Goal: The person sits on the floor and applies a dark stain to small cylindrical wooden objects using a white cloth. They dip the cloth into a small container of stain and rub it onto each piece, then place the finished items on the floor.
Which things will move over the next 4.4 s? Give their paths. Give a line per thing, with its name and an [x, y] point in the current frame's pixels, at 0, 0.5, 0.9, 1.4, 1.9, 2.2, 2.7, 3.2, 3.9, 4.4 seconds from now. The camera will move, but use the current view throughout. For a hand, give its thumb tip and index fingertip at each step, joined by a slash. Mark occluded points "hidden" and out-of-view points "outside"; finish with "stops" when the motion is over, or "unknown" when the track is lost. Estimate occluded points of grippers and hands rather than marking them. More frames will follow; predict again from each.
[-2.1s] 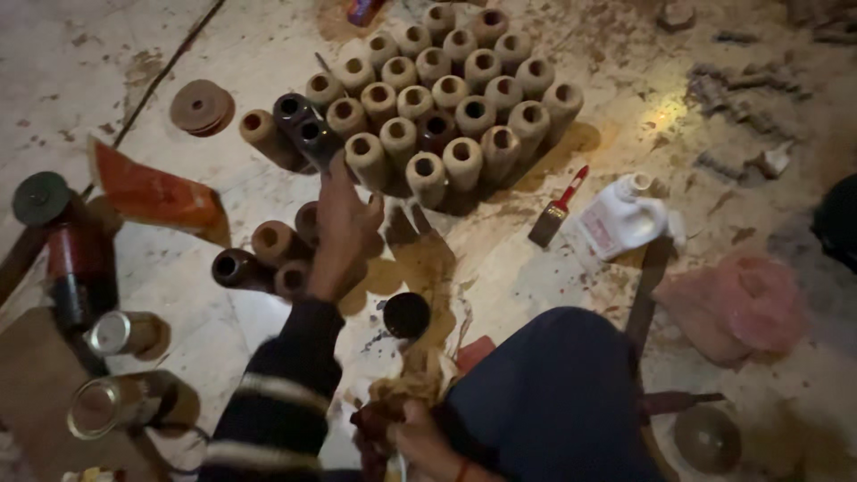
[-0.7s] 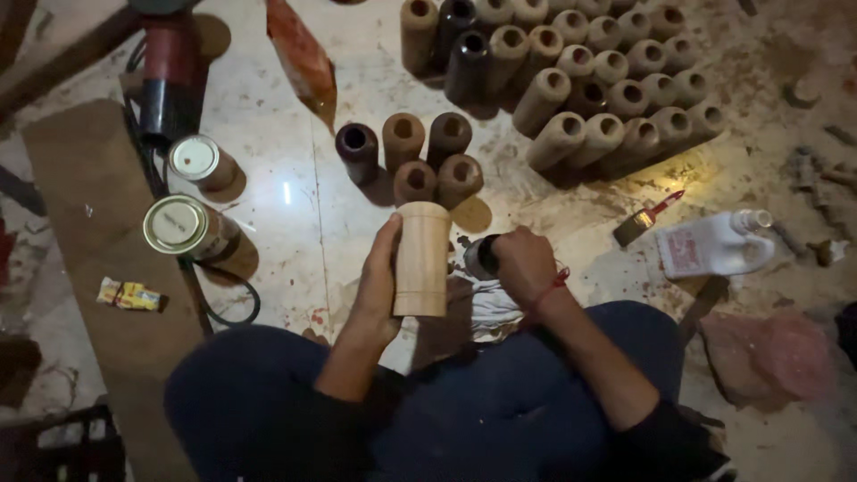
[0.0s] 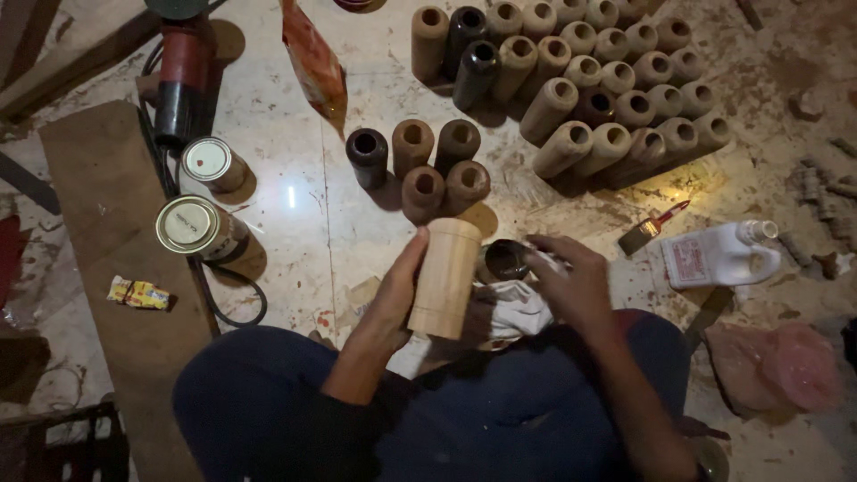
hollow wooden cylinder: [445, 278] [459, 315] [462, 313] stops
stained white cloth: [509, 309] [530, 326] [514, 346] [493, 363] [514, 338] [525, 319] [476, 363] [518, 322] stops
left hand: [420, 229]/[461, 242] [452, 260]/[485, 278] [460, 257]/[490, 278] [460, 258]/[491, 277] [465, 259]/[491, 268] [462, 264]/[487, 271] [467, 262]/[490, 273] [460, 263]/[486, 274] [474, 261]/[488, 258] [459, 258]/[487, 281]
right hand: [530, 259]/[531, 242] [507, 312]/[510, 303] [487, 326]/[484, 319] [476, 335]/[473, 326] [485, 322]/[486, 315] [494, 312]/[495, 305] [483, 342]/[472, 344] [491, 305]/[487, 296] [490, 301]/[490, 296] [456, 345]/[460, 341]

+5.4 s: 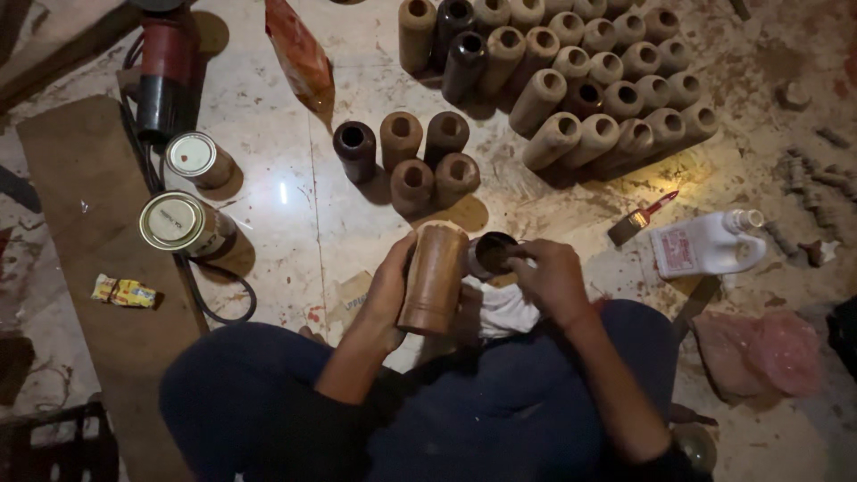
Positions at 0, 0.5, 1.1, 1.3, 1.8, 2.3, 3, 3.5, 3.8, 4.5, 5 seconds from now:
hollow wooden cylinder: [434, 277] [440, 276] [459, 299] [457, 304] [461, 304] [457, 303] [458, 297] [469, 285] [459, 298] [460, 306] [466, 295]
stained white cloth: [506, 307] [504, 307] [513, 314] [517, 318] [512, 319] [507, 320] [482, 344] [492, 330] [498, 321] [507, 317] [496, 332]
left hand: [409, 234]/[451, 248] [417, 231]/[455, 245] [455, 254]/[482, 269] [453, 251]/[484, 273] [455, 259]/[484, 277] [450, 252]/[478, 261] [461, 251]/[477, 242] [464, 256]/[474, 246] [457, 250]/[486, 264] [457, 251]/[485, 263] [466, 255]/[476, 249]
right hand: [511, 261]/[512, 252] [502, 260]/[497, 258] [465, 347]/[472, 341] [494, 299]/[498, 289] [492, 312]/[486, 308] [483, 301]/[484, 291] [476, 316]/[476, 305] [454, 326]/[454, 315] [474, 301]/[478, 294] [493, 293]/[499, 283] [451, 326]/[452, 318]

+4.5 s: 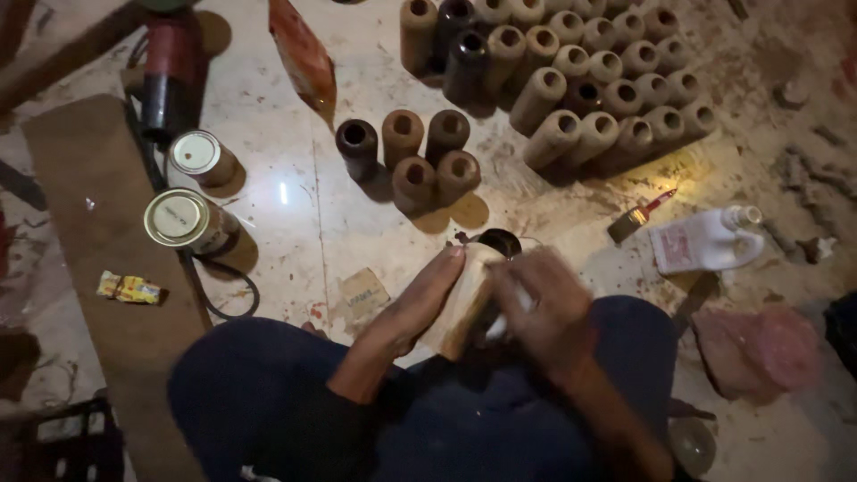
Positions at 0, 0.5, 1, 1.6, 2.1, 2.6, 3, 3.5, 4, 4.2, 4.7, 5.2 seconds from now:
hollow wooden cylinder: [462, 303] [468, 291] [463, 297] [464, 295] [461, 301] [464, 287] [464, 294] [457, 301] [455, 302] [431, 266] [423, 248] [433, 251]
stained white cloth: [509, 312] [498, 327] [486, 342] [504, 310] [497, 328] [504, 302] [506, 305] [503, 312] [501, 327] [497, 330] [496, 300] [498, 297]
left hand: [459, 247]/[487, 260] [468, 252]/[477, 246] [470, 246]/[480, 234] [450, 242]/[475, 245] [457, 244]/[484, 260] [452, 247]/[478, 255] [455, 246]/[477, 265] [441, 244]/[476, 258] [428, 243]/[475, 260] [441, 253]/[438, 226] [454, 266]/[427, 212] [464, 275]/[436, 211]
right hand: [494, 289]/[500, 279] [454, 321]/[454, 313] [475, 301]/[480, 293] [456, 341]/[454, 325] [479, 308]/[477, 293] [456, 323]/[454, 315] [468, 341]/[459, 335] [464, 340]/[473, 332] [480, 334]/[491, 327] [512, 287]/[513, 274] [509, 257]/[506, 254] [505, 257]/[502, 255]

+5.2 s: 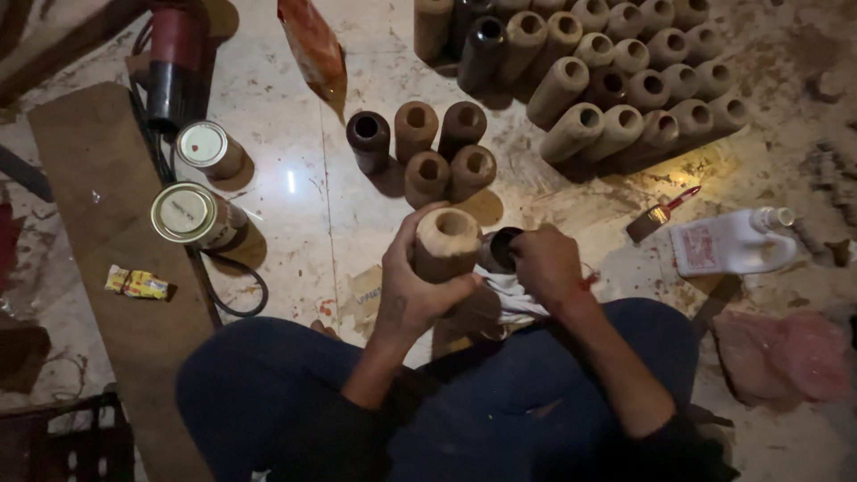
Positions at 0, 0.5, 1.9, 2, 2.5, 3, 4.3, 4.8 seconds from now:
hollow wooden cylinder: [446, 250] [461, 275] [462, 289] [465, 285] [461, 280] [476, 296] [483, 312] [495, 316]
stained white cloth: [509, 295] [512, 331] [510, 340] [513, 351] [516, 308] [482, 356] [525, 354] [520, 342]
left hand: [477, 276]/[449, 208] [494, 316]/[463, 232] [495, 294]/[444, 261] [487, 286]/[444, 254] [498, 291]/[437, 244] [506, 319]/[472, 264] [502, 303]/[493, 235] [510, 361]/[491, 246]
right hand: [517, 254]/[514, 252] [514, 297]/[523, 282] [495, 304]/[504, 298] [477, 314]/[491, 311] [470, 324]/[481, 318] [484, 330]/[491, 318] [513, 308]/[522, 303] [513, 340]/[522, 335]

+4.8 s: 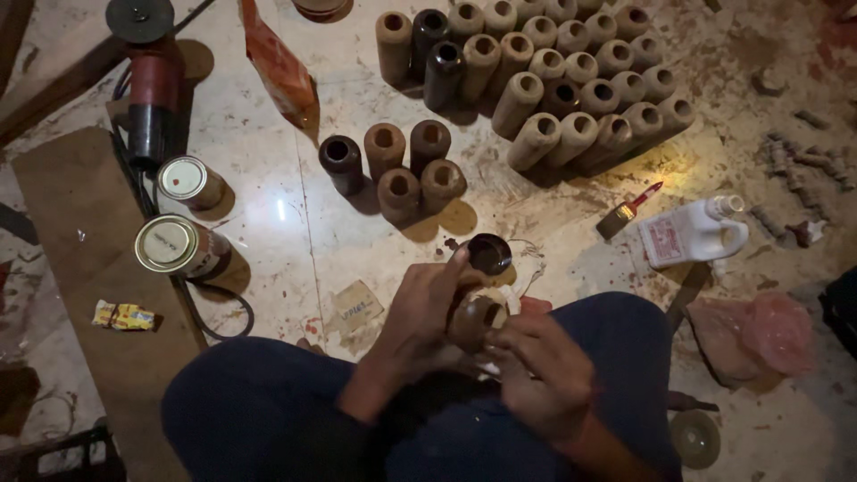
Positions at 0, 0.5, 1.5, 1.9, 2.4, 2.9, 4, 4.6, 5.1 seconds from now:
hollow wooden cylinder: [471, 319] [470, 317] [468, 324] [470, 340] [447, 336] [453, 314] [423, 285] [427, 284] [431, 289]
stained white cloth: [497, 341] [515, 334] [513, 347] [538, 334] [515, 359] [500, 374] [486, 320] [486, 312] [458, 344]
left hand: [492, 362]/[459, 251] [470, 308]/[469, 272] [467, 310]/[468, 283] [490, 380]/[465, 256] [465, 386]/[478, 297] [490, 355]/[473, 268] [381, 259]/[410, 260] [387, 258]/[414, 260] [392, 262]/[427, 262]
right hand: [490, 340]/[498, 334] [505, 301]/[507, 295] [498, 317]/[501, 313] [507, 320]/[506, 314] [498, 340]/[500, 339] [481, 351]/[488, 349] [492, 262]/[488, 258] [496, 255]/[493, 242] [450, 309]/[450, 295]

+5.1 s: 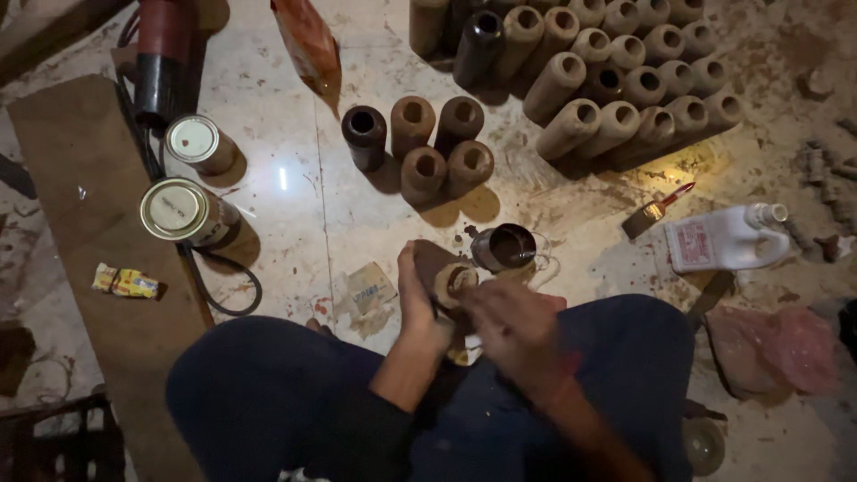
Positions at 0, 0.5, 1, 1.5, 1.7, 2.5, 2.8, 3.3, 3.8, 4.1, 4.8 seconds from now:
hollow wooden cylinder: [443, 276] [447, 276] [444, 276] [436, 274] [443, 276] [439, 275] [379, 231] [384, 184] [392, 189] stops
stained white cloth: [474, 337] [474, 340] [469, 346] [461, 353] [467, 347] [481, 342] [460, 330] [449, 317] [443, 346] [536, 433] [537, 433]
left hand: [406, 245]/[441, 248] [410, 245]/[443, 251] [409, 244]/[437, 251] [405, 249]/[440, 255] [408, 247]/[441, 253] [404, 240]/[426, 246] [352, 210]/[337, 211] [411, 180]/[356, 135] [372, 214]/[364, 193] [480, 362]/[458, 373] [512, 381]/[537, 370]
right hand: [468, 300]/[470, 286] [474, 291]/[477, 280] [468, 288]/[470, 277] [454, 306]/[455, 291] [462, 299]/[462, 284] [459, 334]/[459, 323] [434, 324]/[431, 320] [417, 320]/[414, 313] [433, 337]/[420, 330] [671, 431]/[614, 401] [514, 310]/[493, 311]

